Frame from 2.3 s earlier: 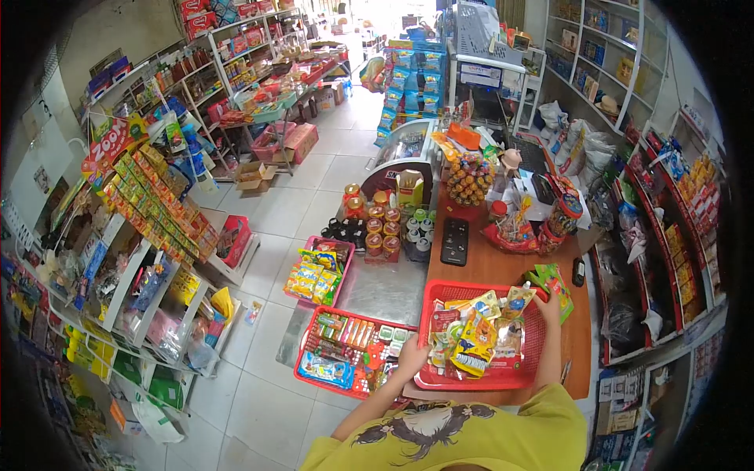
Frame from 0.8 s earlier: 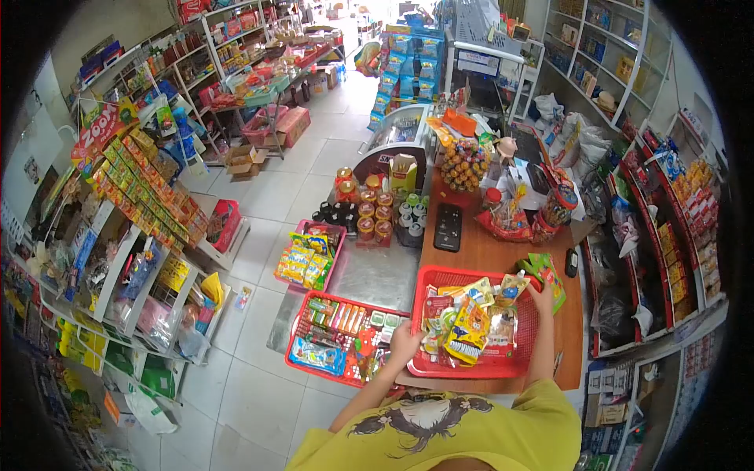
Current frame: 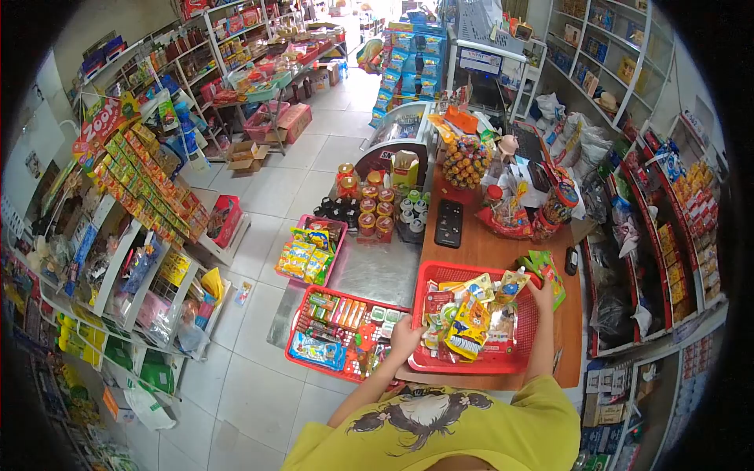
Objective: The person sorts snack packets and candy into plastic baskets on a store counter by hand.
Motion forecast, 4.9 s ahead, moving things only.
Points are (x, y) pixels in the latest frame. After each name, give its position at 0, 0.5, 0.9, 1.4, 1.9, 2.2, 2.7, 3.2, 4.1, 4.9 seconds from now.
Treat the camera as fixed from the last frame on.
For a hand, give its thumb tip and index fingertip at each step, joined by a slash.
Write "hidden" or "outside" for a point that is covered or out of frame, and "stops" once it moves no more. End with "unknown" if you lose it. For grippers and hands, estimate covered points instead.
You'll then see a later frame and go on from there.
green snack packets: (544, 276) (543, 275) (543, 275) (544, 274) (545, 275) (544, 275) (546, 275) (550, 273) (557, 268) (571, 273)
right hand: (527, 280)/(541, 273) (537, 276)/(542, 274) (541, 276)/(541, 274) (541, 276)/(540, 277) (543, 276)/(542, 276) (549, 276)/(548, 275) (551, 277)/(550, 276) (553, 277)/(551, 275) (562, 262)/(559, 263) (546, 266)/(539, 267)

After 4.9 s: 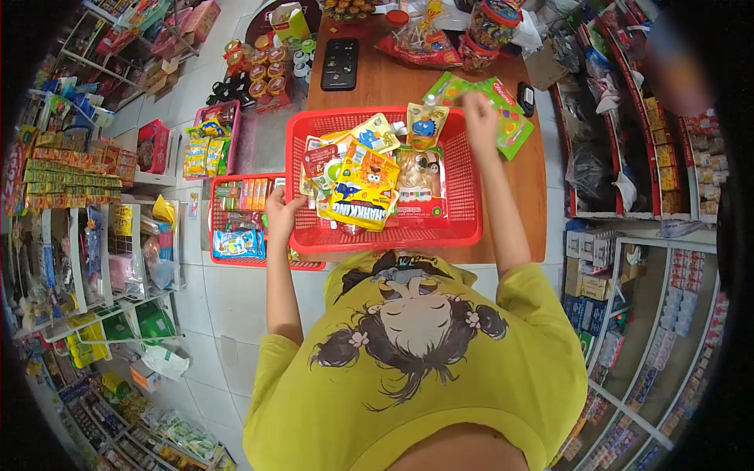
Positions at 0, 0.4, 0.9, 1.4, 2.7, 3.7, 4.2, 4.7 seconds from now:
yellow Sharkking snack packets: (363, 187) (363, 187) (358, 195) (354, 197) (411, 172) (450, 73) stops
yellow spout pouch with blue cartoon: (424, 125) (424, 125) (424, 125) (424, 125) (424, 125) (424, 125) (427, 122) (403, 136)
yellow spout pouch with blue cartoon: (370, 138) (370, 138) (370, 138) (370, 138) (370, 138) (370, 138) (369, 142) (371, 157)
left hand: (303, 198)/(299, 190) (303, 198)/(298, 191) (302, 199)/(298, 189) (304, 200)/(299, 189) (299, 194)/(289, 183) (353, 163)/(326, 150) (350, 164)/(336, 134) (350, 182)/(337, 150)
right hand: (465, 98)/(456, 99) (370, 177)/(376, 151) (365, 184)/(365, 166) (354, 190)/(362, 177) (432, 163)/(430, 153) (469, 73)/(463, 71) (413, 138)/(437, 125) (414, 143)/(416, 135)

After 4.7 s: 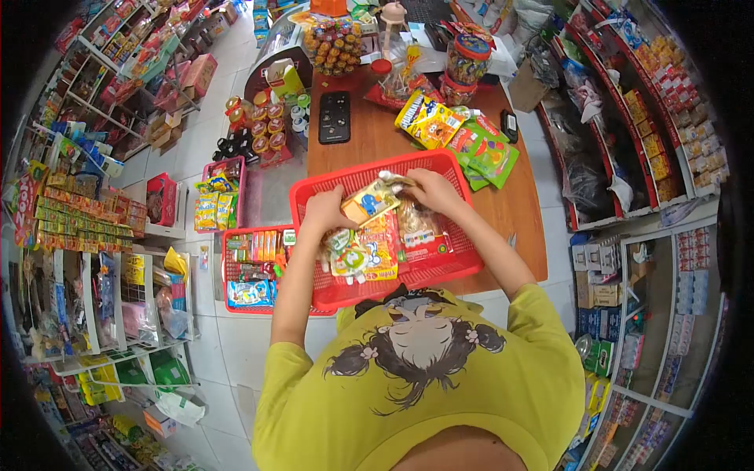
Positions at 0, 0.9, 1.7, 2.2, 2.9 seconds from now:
yellow spout pouch with blue cartoon: (397, 181) (381, 207) hidden hidden hidden
yellow spout pouch with blue cartoon: (370, 204) (384, 231) hidden hidden hidden
small red and white snack pouch: hidden hidden (357, 219) (337, 210) (437, 127)
left hand: (353, 229)/(339, 200) (378, 234)/(372, 207) (368, 239)/(331, 214) (346, 230)/(323, 215) (421, 135)/(432, 106)
right hand: (407, 187)/(409, 179) (402, 242)/(397, 213) (426, 130)/(432, 109) (370, 256)/(370, 242) (339, 245)/(341, 240)

